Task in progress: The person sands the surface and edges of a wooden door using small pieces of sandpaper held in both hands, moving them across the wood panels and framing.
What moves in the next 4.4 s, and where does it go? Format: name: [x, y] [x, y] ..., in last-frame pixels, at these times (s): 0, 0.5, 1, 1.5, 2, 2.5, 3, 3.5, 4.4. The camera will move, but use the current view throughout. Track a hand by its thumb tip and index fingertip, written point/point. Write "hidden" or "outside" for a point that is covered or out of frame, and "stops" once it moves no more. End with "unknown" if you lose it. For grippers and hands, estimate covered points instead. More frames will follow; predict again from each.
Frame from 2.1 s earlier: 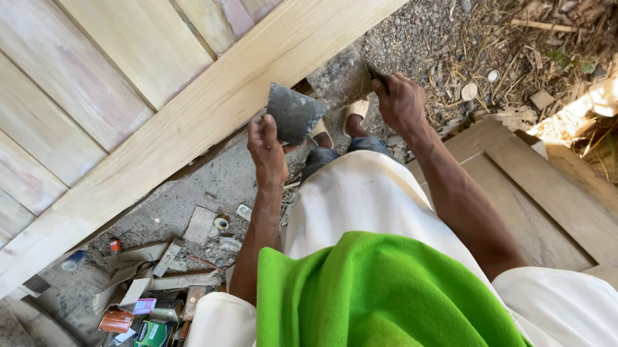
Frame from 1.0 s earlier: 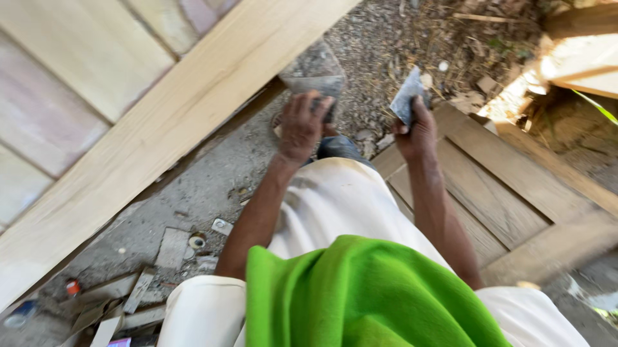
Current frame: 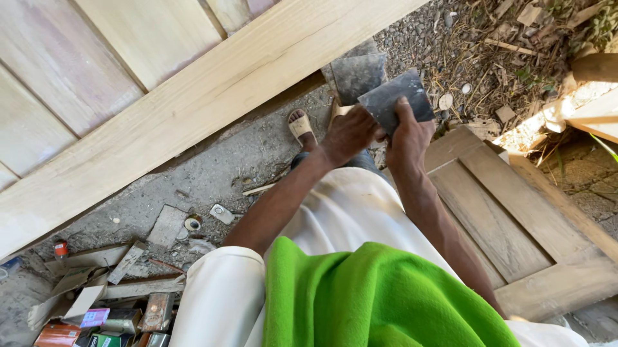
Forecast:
dark square metal scraper blade: [396, 101] [365, 90] [361, 70] [360, 104] [348, 74] [366, 105] [376, 71] [381, 100] [444, 78]
dark square metal scraper blade: [358, 76] [352, 78] [347, 71] [362, 72] [363, 58] [354, 79] [351, 85] [357, 77] [362, 84]
left hand: [367, 128]/[381, 119] [371, 139]/[381, 119] [372, 134]/[381, 110] [377, 137]/[382, 110] [374, 137]/[377, 107] [370, 134]/[372, 103] [363, 143]/[375, 117] [365, 136]/[385, 108] [368, 93]/[327, 97]
right hand: [399, 100]/[400, 102] [371, 98]/[388, 68] [370, 89]/[381, 69] [358, 99]/[368, 72] [352, 94]/[368, 72] [368, 87]/[383, 67] [379, 86]/[395, 68] [386, 83]/[404, 62] [441, 71]/[438, 70]

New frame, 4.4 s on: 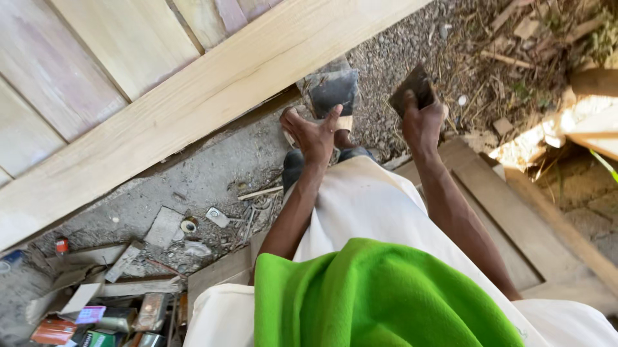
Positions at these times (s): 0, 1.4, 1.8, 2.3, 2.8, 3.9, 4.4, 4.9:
dark square metal scraper blade: [411, 91] [359, 108] [353, 89] [358, 112] [349, 96] [354, 91] [344, 93] [342, 108]
dark square metal scraper blade: [333, 94] [329, 102] [325, 103] [336, 105] [325, 99] [328, 95] [321, 105] [318, 111]
left hand: [338, 103]/[300, 106] [337, 124]/[336, 126] [338, 127]/[336, 128] [331, 122]/[334, 121] [339, 112]/[340, 110] [336, 114]/[335, 112] [332, 119]/[332, 121] [325, 122]/[324, 124]
right hand: [408, 83]/[407, 82] [360, 110]/[369, 84] [359, 104]/[363, 90] [356, 107]/[362, 95] [353, 106]/[367, 73] [353, 100]/[362, 70] [349, 109]/[362, 75] [339, 110]/[358, 79]

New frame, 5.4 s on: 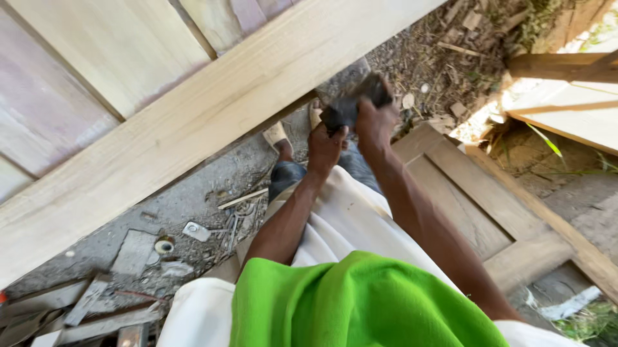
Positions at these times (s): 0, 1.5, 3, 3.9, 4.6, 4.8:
dark square metal scraper blade: [365, 96] [347, 102] [384, 127] [360, 107] [365, 86] [370, 94]
dark square metal scraper blade: [337, 116] [293, 165] [333, 137] [334, 113] [335, 99] [339, 104]
left hand: [346, 121]/[345, 120] [276, 171]/[280, 172] [335, 144]/[331, 142] [341, 124]/[342, 125] [339, 111]/[326, 107] [342, 111]/[327, 104]
right hand: [364, 98]/[381, 68] [362, 98]/[361, 94] [394, 137]/[396, 124] [354, 124]/[349, 105] [367, 110]/[360, 87] [368, 110]/[364, 87]

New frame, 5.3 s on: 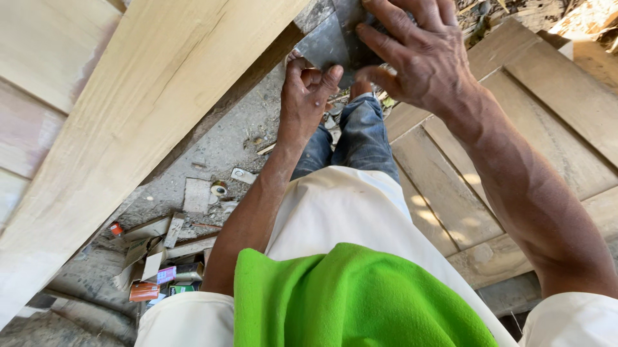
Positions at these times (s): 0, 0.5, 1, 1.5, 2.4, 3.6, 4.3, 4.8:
dark square metal scraper blade: [372, 21] [382, 36] [382, 36] [382, 36] [382, 36] [381, 29] [351, 40] [348, 25]
dark square metal scraper blade: [324, 48] [331, 60] [331, 60] [331, 60] [331, 60] [331, 60] [291, 134] [368, 95]
left hand: [336, 71]/[318, 62] [170, 75]/[96, 42] [179, 70]/[111, 34] [179, 79]/[110, 47] [149, 115]/[104, 119] [300, 87]/[288, 76] [271, 127]/[281, 117] [357, 103]/[363, 101]
right hand: [363, 75]/[369, 34] [617, 127]/outside [390, 164]/[397, 163] [383, 175]/[387, 177] [591, 80]/[591, 80] [399, 34]/[402, 27] [374, 34]/[393, 22] [415, 108]/[393, 98]

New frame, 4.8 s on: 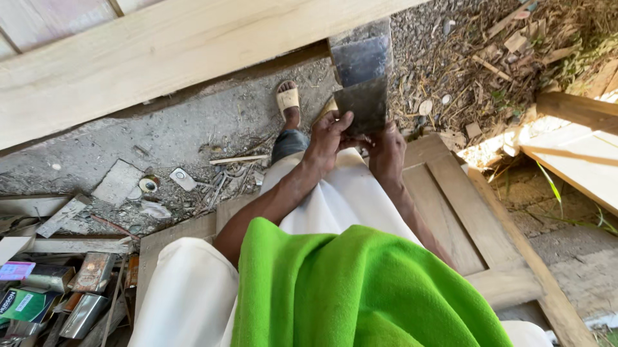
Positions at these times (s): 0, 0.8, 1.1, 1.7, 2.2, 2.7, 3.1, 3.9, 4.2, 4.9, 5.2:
dark square metal scraper blade: [361, 61] [357, 63] [358, 51] [357, 52] [348, 59] [356, 52] [353, 53] [356, 54] [357, 54] [357, 57] [353, 53]
dark square metal scraper blade: [362, 106] [445, 106] [408, 107] [377, 85] [385, 51] [390, 58] [388, 46] [370, 68] [356, 73] [347, 80] [350, 75]
left hand: [349, 114]/[351, 117] [349, 88]/[367, 81] [350, 86]/[366, 75] [363, 136]/[362, 124] [370, 132]/[374, 103] [370, 130]/[376, 95] [370, 117]/[374, 81] [356, 134]/[369, 109] [360, 135]/[370, 114] [363, 126]/[375, 108] [356, 95]/[373, 77]
right hand: [389, 126]/[375, 117] [446, 114]/[450, 103] [410, 113]/[408, 107] [381, 82]/[398, 68] [383, 72]/[389, 68] [394, 50]/[406, 33] [387, 40]/[405, 21] [369, 69]/[386, 49] [356, 62]/[375, 46] [345, 69]/[360, 47] [341, 78]/[360, 62]

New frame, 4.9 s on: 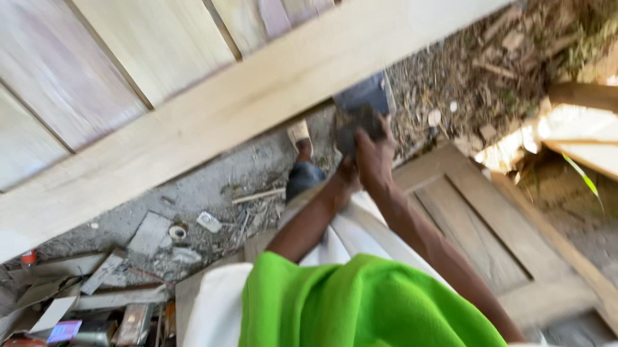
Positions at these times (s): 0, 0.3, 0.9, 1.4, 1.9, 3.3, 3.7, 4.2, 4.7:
dark square metal scraper blade: [362, 97] [358, 94] [371, 108] [371, 123] [362, 113] [366, 111] [357, 109] [361, 103] [354, 97]
dark square metal scraper blade: [358, 129] [358, 121] [434, 101] [434, 104] [464, 105] [397, 105] [386, 89] [368, 130] [363, 112]
left hand: [378, 157]/[387, 140] [367, 131]/[380, 112] [363, 135]/[380, 109] [360, 137]/[356, 131] [374, 122]/[368, 120] [375, 129]/[370, 123] [367, 126]/[368, 130] [358, 129]/[357, 119] [350, 137]/[349, 134]
right hand: [355, 117]/[365, 95] [352, 124]/[366, 105] [437, 90]/[434, 81] [437, 108]/[424, 98] [457, 106]/[457, 96] [391, 110]/[406, 86] [385, 101]/[397, 89] [370, 119]/[385, 97] [365, 123]/[381, 104]

